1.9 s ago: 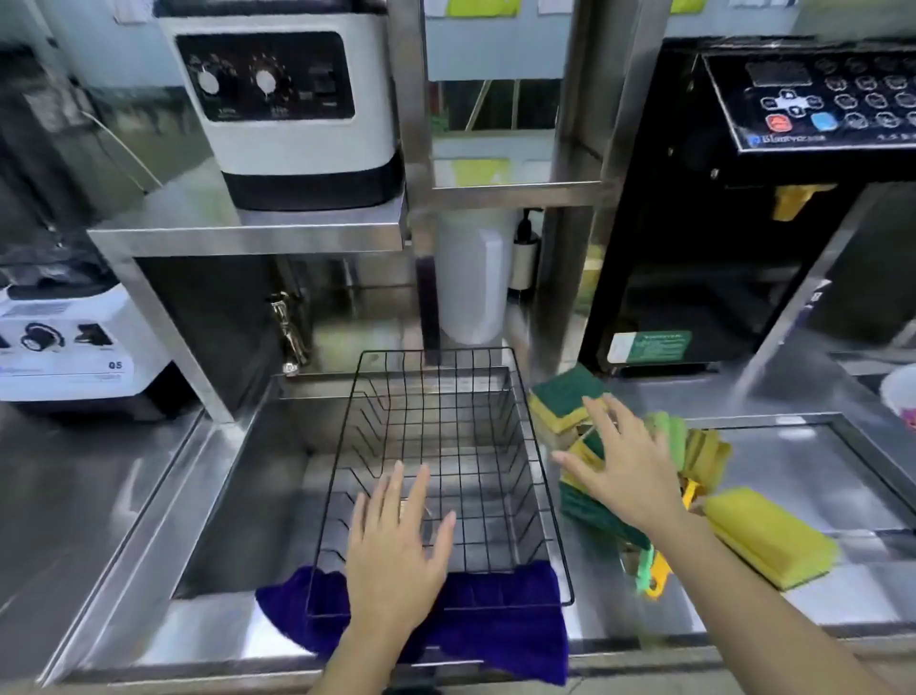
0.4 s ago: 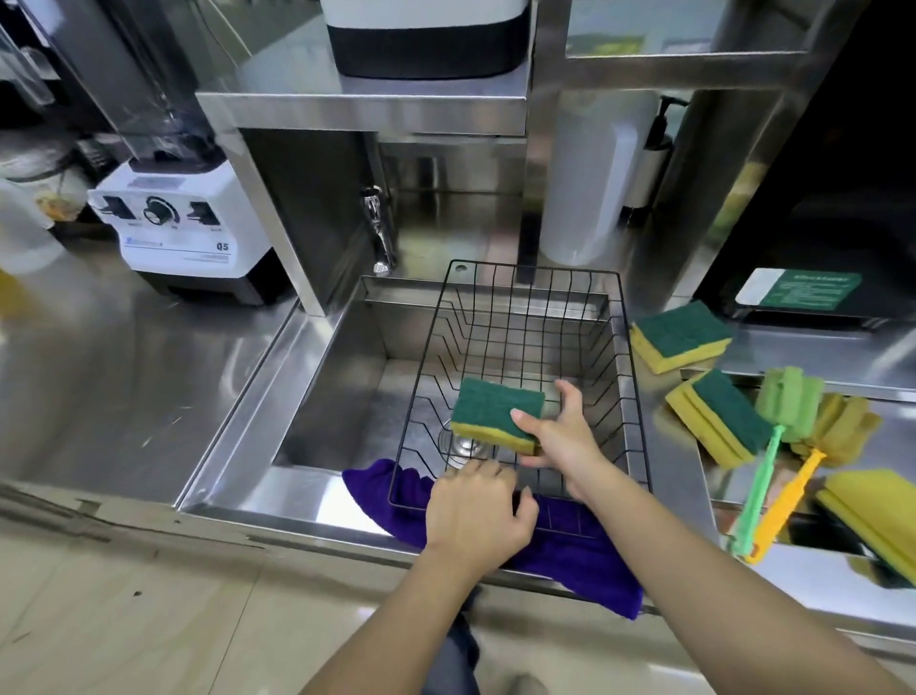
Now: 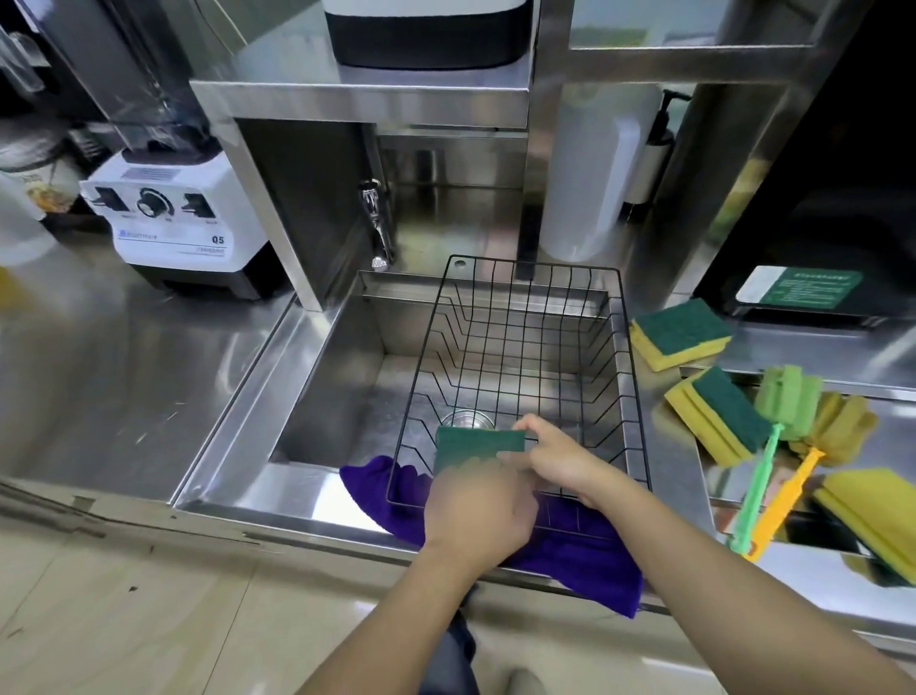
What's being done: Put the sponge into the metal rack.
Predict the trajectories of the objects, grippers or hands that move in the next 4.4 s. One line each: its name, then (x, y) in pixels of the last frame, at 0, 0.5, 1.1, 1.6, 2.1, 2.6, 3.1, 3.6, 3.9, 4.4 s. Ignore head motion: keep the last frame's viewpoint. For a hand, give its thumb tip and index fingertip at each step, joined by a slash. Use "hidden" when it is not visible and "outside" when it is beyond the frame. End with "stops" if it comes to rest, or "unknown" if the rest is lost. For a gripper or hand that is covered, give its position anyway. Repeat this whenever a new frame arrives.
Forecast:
green and yellow sponge: (719, 416) (719, 416) (710, 405) (723, 282) (508, 363) (475, 401) (479, 403) (487, 403) stops
dark green and yellow sponge: (875, 516) (875, 516) (875, 516) (875, 516) (875, 516) (875, 516) (875, 516) (875, 516) (861, 530) (841, 381)
left hand: (522, 494)/(501, 500) (557, 501)/(518, 505) (589, 515)/(541, 509) (599, 510)/(546, 506) (596, 511)/(544, 498) (594, 515)/(542, 501) (593, 514)/(544, 505) (680, 519)/(623, 500) (674, 517)/(623, 509) (680, 517)/(627, 513)
right hand: (494, 453)/(506, 443) (525, 427)/(528, 415) (690, 406)/(729, 388) (676, 294)/(745, 262) (495, 391)/(524, 338) (469, 422)/(480, 373) (481, 412)/(489, 367) (725, 368)/(728, 362) (801, 494)/(861, 462) (816, 396)/(864, 317)

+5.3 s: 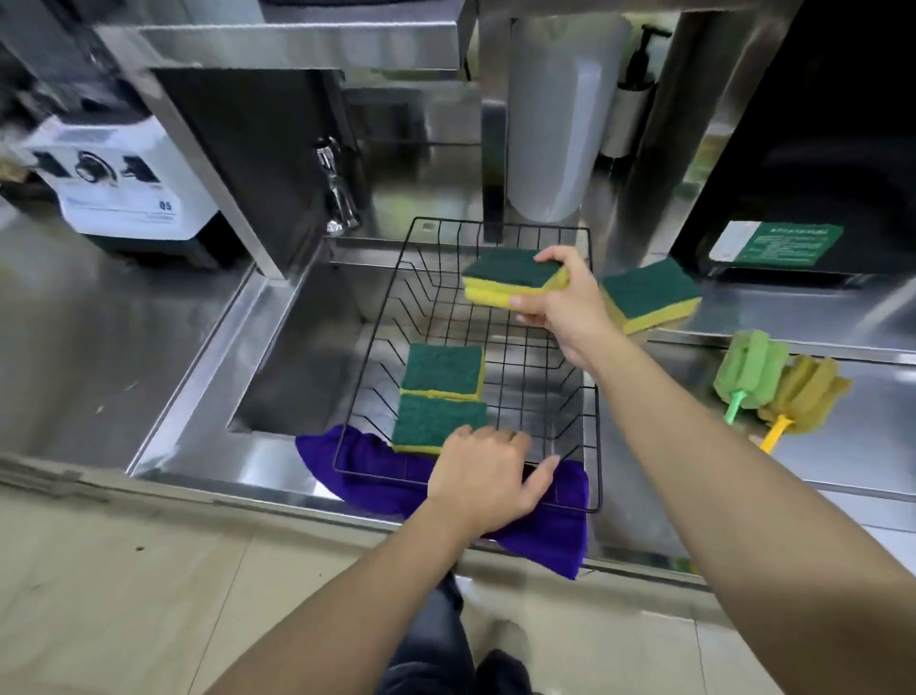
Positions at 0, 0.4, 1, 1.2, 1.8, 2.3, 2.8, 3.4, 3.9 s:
dark green and yellow sponge: (514, 278) (479, 289) (444, 324) stops
green and yellow sponge: (651, 294) (651, 294) (651, 294) (651, 294) (651, 294) (639, 295) (645, 299) (577, 234) (479, 255)
left hand: (551, 457)/(510, 465) (553, 457)/(511, 463) (548, 457)/(512, 467) (547, 457)/(513, 466) (566, 461)/(527, 471) (604, 475)/(552, 476) (605, 475)/(555, 474) (536, 459)/(493, 461) (532, 456)/(496, 454)
right hand: (508, 309)/(529, 264) (480, 303)/(505, 257) (459, 337)/(461, 309) (460, 338)/(472, 311) (565, 256)/(575, 249) (632, 286)/(691, 275) (657, 274)/(697, 272) (591, 239)/(597, 240) (499, 256)/(504, 249)

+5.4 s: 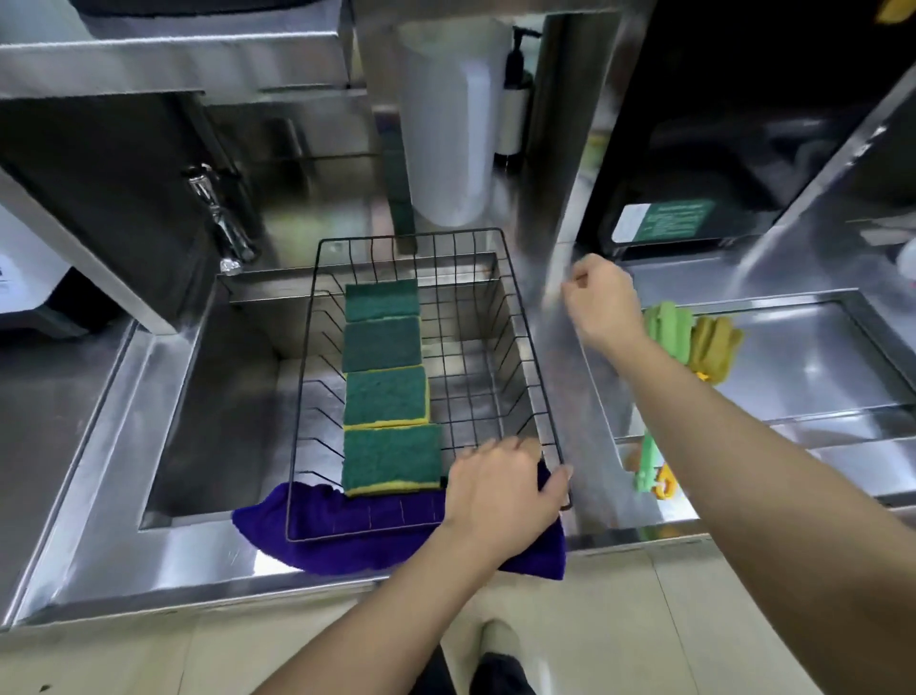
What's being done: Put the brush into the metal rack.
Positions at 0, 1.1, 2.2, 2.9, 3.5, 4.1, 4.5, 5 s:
green sponge brush: (663, 365) (644, 317) (443, 358) (450, 361) stops
yellow sponge brush with orange handle: (701, 380) (701, 380) (701, 380) (701, 380) (721, 409) (700, 317) (544, 301) (479, 342)
left hand: (566, 461)/(533, 462) (562, 486)/(516, 474) (499, 472)/(467, 488) (543, 467)/(502, 476) (589, 471)/(545, 469) (585, 472)/(540, 473) (530, 461)/(495, 472) (520, 474)/(491, 493)
right hand: (572, 279)/(571, 279) (630, 321)/(652, 285) (439, 389)/(458, 323) (486, 321)/(484, 309) (687, 394)/(748, 380) (677, 315)/(695, 288) (531, 292)/(555, 254) (485, 379)/(495, 308)

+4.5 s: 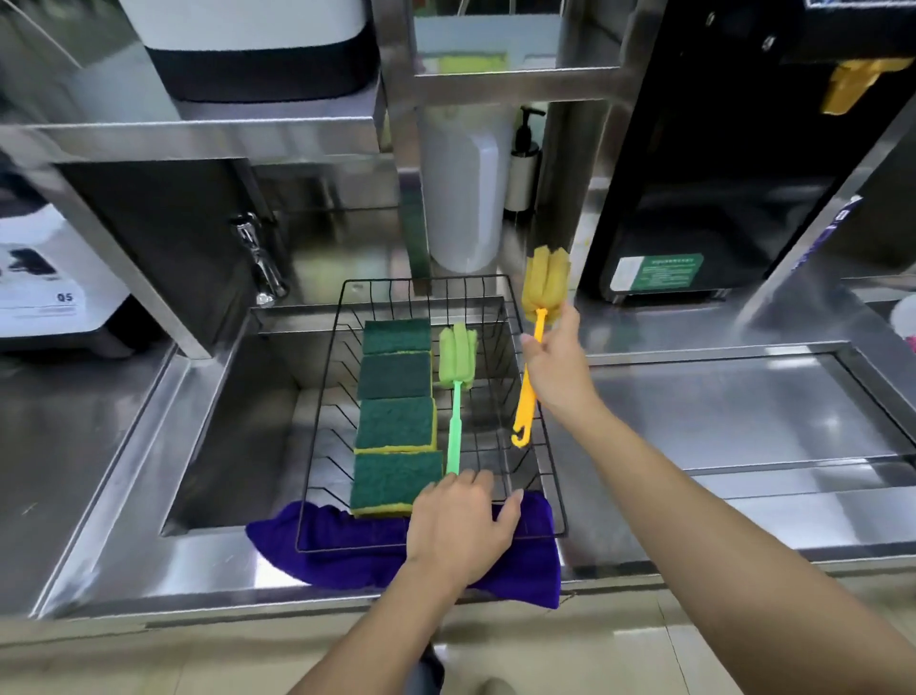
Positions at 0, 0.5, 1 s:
yellow sponge brush with orange handle: (537, 337) (483, 376) (478, 384)
left hand: (524, 487)/(491, 497) (514, 500)/(486, 518) (513, 491)/(489, 500)
right hand: (527, 331)/(550, 298) (485, 411)/(497, 346) (479, 414)/(496, 379)

